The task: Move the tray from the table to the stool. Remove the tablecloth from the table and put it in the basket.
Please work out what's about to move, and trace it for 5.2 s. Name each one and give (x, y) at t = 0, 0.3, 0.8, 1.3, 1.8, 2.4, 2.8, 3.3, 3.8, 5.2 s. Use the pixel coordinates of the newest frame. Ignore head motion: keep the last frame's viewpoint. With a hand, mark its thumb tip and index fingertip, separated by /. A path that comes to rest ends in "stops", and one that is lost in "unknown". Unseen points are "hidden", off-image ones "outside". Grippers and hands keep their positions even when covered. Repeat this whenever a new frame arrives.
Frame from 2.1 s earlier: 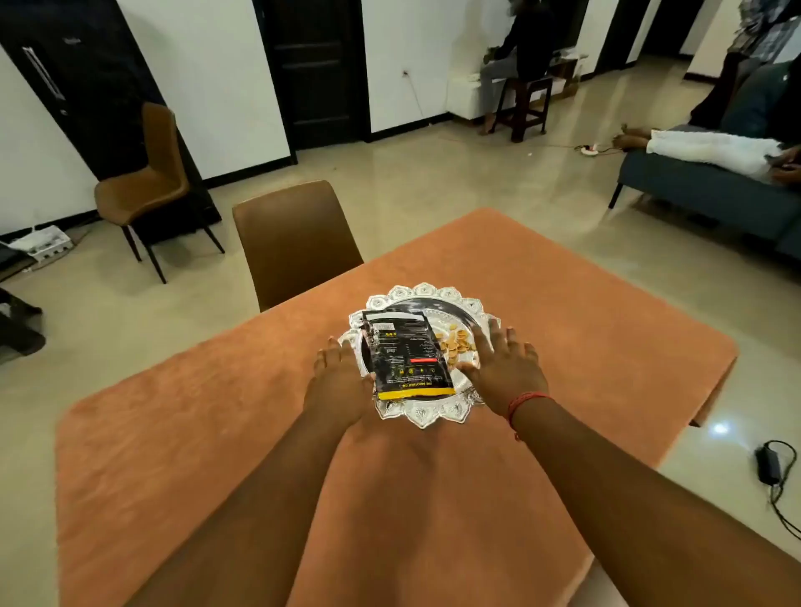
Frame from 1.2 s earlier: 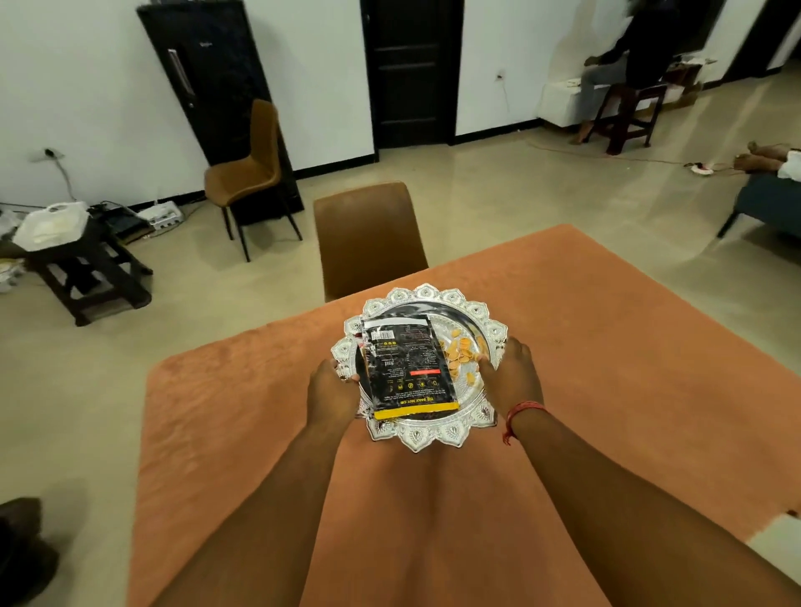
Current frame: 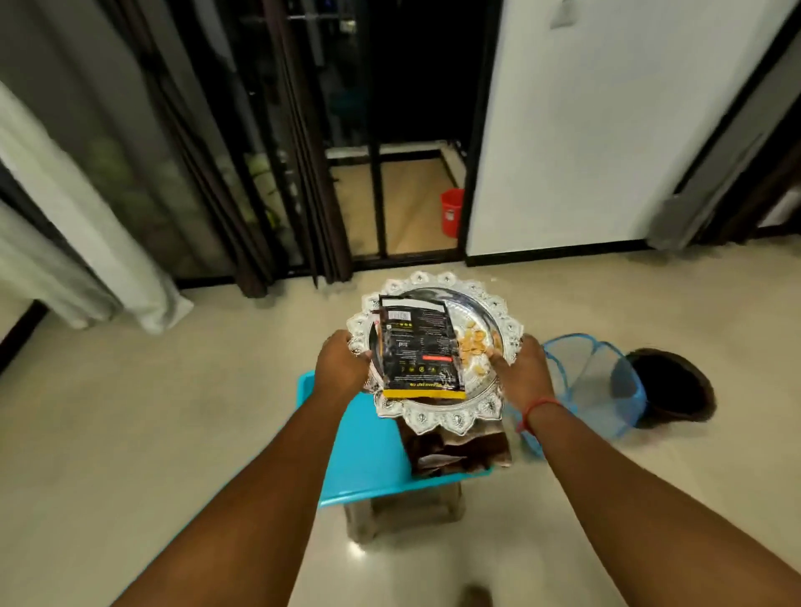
ornate silver tray with snack packet: (434, 352) (359, 378) (336, 406) (329, 417) (328, 419) (342, 404) (342, 404) hidden hidden hidden
left hand: (369, 353)/(356, 345) (305, 399)/(299, 389) (288, 423)/(291, 413) (288, 422)/(292, 418) (281, 428)/(275, 424) (412, 413)/(409, 387) (690, 532)/(674, 472) outside outside outside
right hand: (491, 354)/(523, 341) (409, 380)/(425, 353) (381, 413)/(396, 395) (371, 430)/(384, 414) (368, 429)/(393, 414) (433, 418)/(463, 392) (707, 529)/(760, 512) outside outside outside

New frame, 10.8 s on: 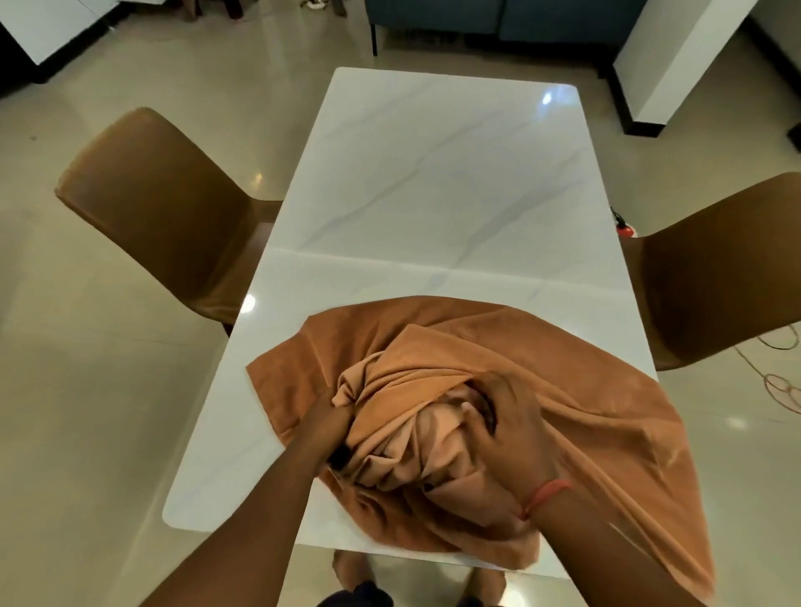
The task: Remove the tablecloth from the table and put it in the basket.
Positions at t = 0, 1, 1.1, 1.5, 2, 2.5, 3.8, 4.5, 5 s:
orange tablecloth: (469, 419) (430, 387) (428, 385) (437, 387) (419, 400) (402, 409) outside outside outside
right hand: (469, 404)/(475, 376) (464, 431)/(470, 369) (466, 441)/(466, 382) (425, 468)/(406, 408) (458, 404)/(477, 364) (450, 377)/(448, 360) outside unknown

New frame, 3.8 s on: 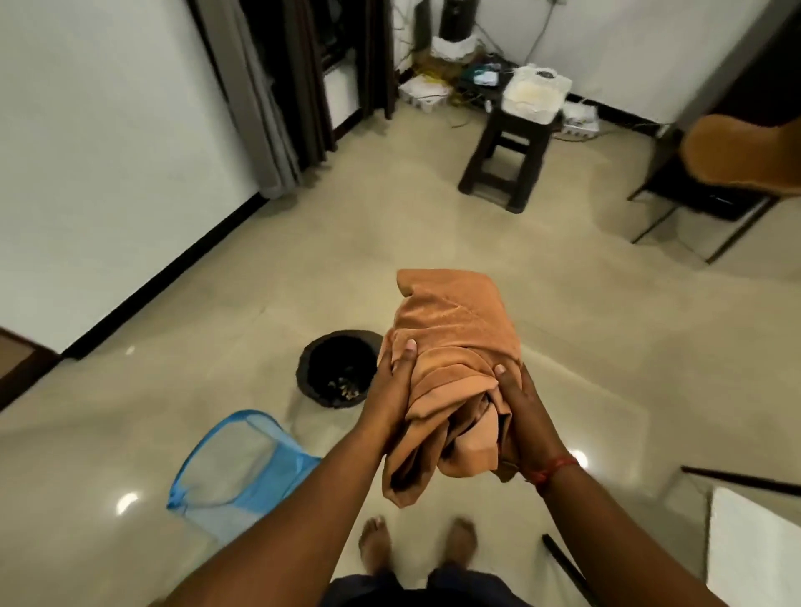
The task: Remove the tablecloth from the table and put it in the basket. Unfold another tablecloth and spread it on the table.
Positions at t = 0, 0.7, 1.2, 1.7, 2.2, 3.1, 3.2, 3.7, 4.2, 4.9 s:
orange tablecloth: (451, 375) (289, 472) (286, 499) (262, 483) (267, 495) stops
left hand: (412, 334)/(400, 325) (179, 481)/(191, 483) (177, 514)/(205, 507) (207, 499)/(218, 504) (208, 487)/(212, 498) outside outside outside outside outside
right hand: (498, 361)/(498, 345) (252, 421)/(262, 404) (208, 455)/(234, 454) (234, 472)/(240, 473) (230, 475)/(235, 472) outside outside outside outside outside

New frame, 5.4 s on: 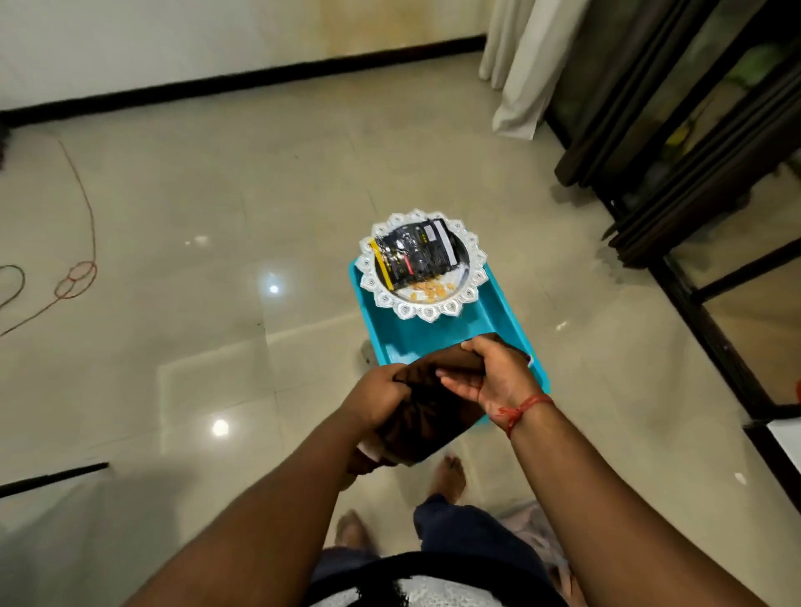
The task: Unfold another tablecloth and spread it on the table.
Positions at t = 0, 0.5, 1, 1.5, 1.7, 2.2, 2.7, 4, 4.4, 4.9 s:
brown leaf-patterned tablecloth: (428, 403) (237, 459) outside outside outside outside outside hidden outside hidden
left hand: (406, 398)/(421, 384) (188, 447)/(198, 445) outside unknown
right hand: (460, 347)/(459, 348) (198, 370)/(195, 380) outside unknown

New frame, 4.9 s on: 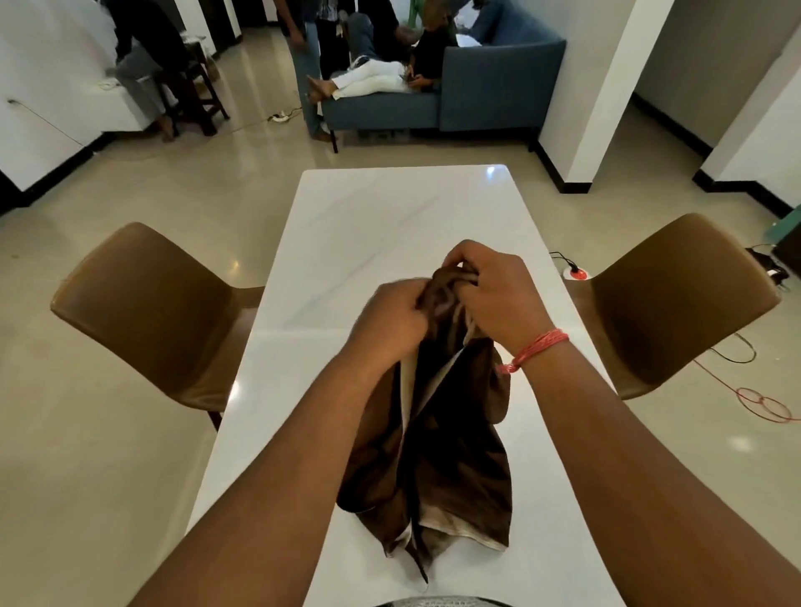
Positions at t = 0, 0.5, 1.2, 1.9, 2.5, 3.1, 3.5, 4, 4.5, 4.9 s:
brown leaf-patterned tablecloth: (432, 419) (422, 394) (454, 402) (464, 415) (426, 395) (469, 373) (437, 394) (423, 377) (427, 390) (436, 396)
left hand: (441, 302)/(450, 299) (347, 277)/(369, 250) (455, 272)/(459, 259) (483, 310)/(462, 226) (293, 213)/(311, 214) (446, 268)/(439, 276) (392, 238)/(410, 239) (344, 230)/(367, 225) (312, 231)/(331, 220) (358, 223)/(368, 222)
right hand: (458, 280)/(444, 271) (538, 273)/(542, 270) (457, 266)/(452, 256) (485, 276)/(470, 265) (506, 330)/(508, 330) (469, 205)/(451, 201) (461, 281)/(458, 272) (548, 236)/(536, 228) (492, 305)/(493, 292) (500, 253)/(497, 269)

